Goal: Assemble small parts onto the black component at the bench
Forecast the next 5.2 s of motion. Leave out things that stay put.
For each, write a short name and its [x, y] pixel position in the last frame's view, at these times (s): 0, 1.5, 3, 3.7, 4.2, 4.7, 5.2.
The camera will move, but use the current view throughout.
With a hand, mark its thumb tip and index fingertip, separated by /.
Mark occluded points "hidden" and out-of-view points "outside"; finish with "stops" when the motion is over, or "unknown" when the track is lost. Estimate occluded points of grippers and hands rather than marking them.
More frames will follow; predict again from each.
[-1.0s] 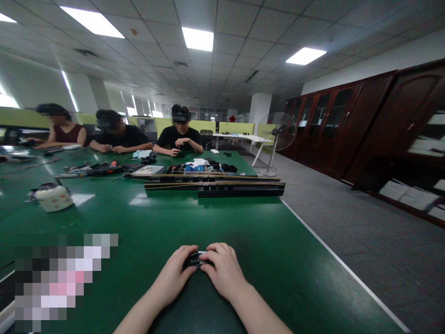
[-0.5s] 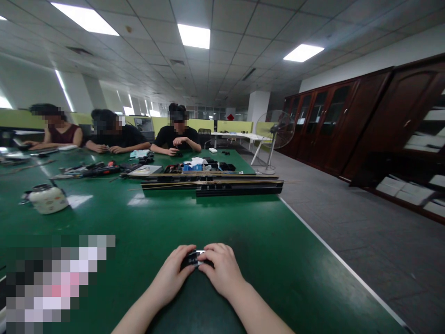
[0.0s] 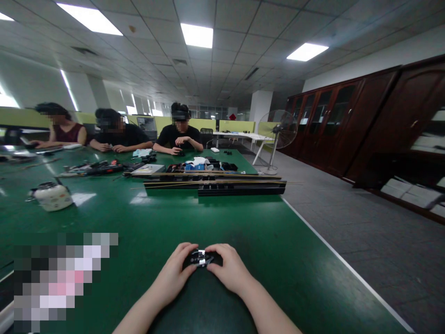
small black cover piece: [211, 259] [211, 259] [221, 250] [234, 238] [220, 251] [209, 259] [207, 259]
right hand: [209, 266]/[204, 252] [210, 266]/[204, 253] [217, 251]/[213, 245] [232, 240]/[231, 228] [217, 254]/[214, 248] [202, 264]/[199, 256] [202, 268]/[198, 257]

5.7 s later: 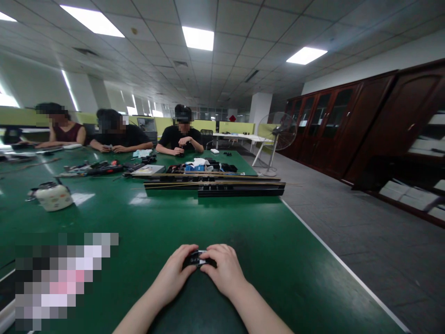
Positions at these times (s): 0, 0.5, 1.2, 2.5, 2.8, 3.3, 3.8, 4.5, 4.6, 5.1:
small black cover piece: [207, 261] [209, 260] [207, 260] [212, 256] [212, 257] [212, 256] [209, 262] [222, 247] [224, 245] [234, 239]
right hand: [202, 268]/[199, 258] [204, 266]/[199, 258] [204, 266]/[200, 259] [210, 263]/[206, 249] [211, 261]/[207, 250] [215, 255]/[206, 251] [204, 269]/[200, 258] [219, 249]/[214, 241] [223, 247]/[218, 238] [233, 240]/[229, 230]

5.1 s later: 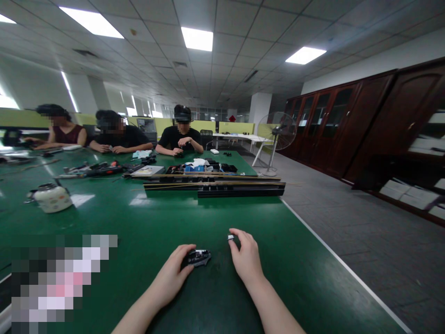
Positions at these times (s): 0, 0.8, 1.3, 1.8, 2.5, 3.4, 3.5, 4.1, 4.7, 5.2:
small black cover piece: [234, 239] [213, 260] [208, 261] [208, 262] [208, 261] [211, 261] stops
right hand: [233, 241]/[229, 231] [209, 263]/[204, 255] [200, 267]/[197, 256] [201, 270]/[198, 259] [203, 269]/[198, 259] [205, 261]/[200, 259] [205, 262]/[200, 260] [209, 267]/[205, 251] stops

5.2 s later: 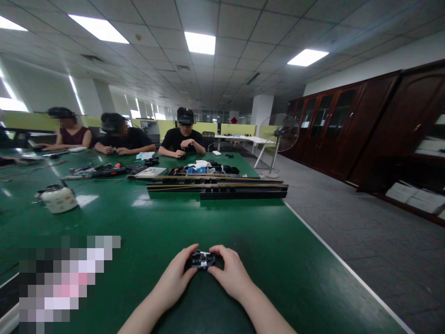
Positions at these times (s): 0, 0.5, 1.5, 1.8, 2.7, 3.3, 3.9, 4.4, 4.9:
small black cover piece: [214, 261] [214, 260] [212, 262] [221, 252] [235, 241] [236, 239] [213, 261] [210, 263] [211, 265]
right hand: [212, 268]/[209, 253] [211, 267]/[208, 253] [208, 266]/[203, 259] [218, 254]/[213, 246] [234, 242]/[231, 234] [235, 240]/[231, 233] [207, 265]/[204, 257] [204, 271]/[200, 262] [205, 273]/[200, 262]

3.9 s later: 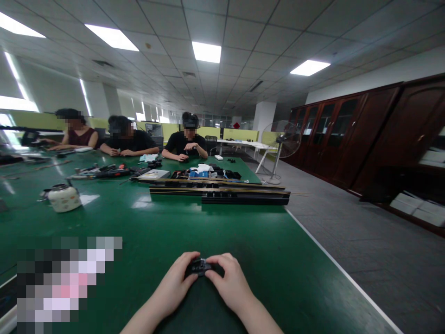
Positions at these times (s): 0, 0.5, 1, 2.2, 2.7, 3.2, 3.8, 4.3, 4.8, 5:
small black cover piece: [215, 267] [211, 270] [212, 272] [216, 262] [216, 263] [213, 267] [223, 255] [238, 244] [241, 242] [236, 245]
left hand: [194, 274]/[201, 256] [194, 274]/[201, 257] [195, 274]/[201, 258] [198, 265]/[198, 244] [201, 268]/[197, 244] [203, 272]/[201, 253] [201, 270]/[199, 252] stops
right hand: [208, 272]/[205, 264] [205, 277]/[201, 268] [206, 279]/[202, 268] [212, 266]/[210, 254] [213, 270]/[209, 257] [208, 275]/[204, 265] [222, 258]/[217, 249] [236, 246]/[235, 237] [240, 244]/[237, 236] [235, 247]/[232, 240]

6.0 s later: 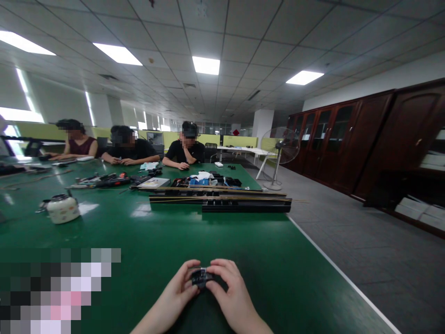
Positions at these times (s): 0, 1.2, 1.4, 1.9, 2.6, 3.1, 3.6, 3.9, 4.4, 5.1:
left hand: [200, 284]/[200, 264] [199, 283]/[199, 260] [198, 282]/[197, 262] [198, 282]/[198, 263] [200, 282]/[199, 265] [198, 281]/[198, 263] [197, 276]/[197, 259] [196, 275]/[197, 258] [200, 282]/[201, 255] [202, 286]/[202, 266]

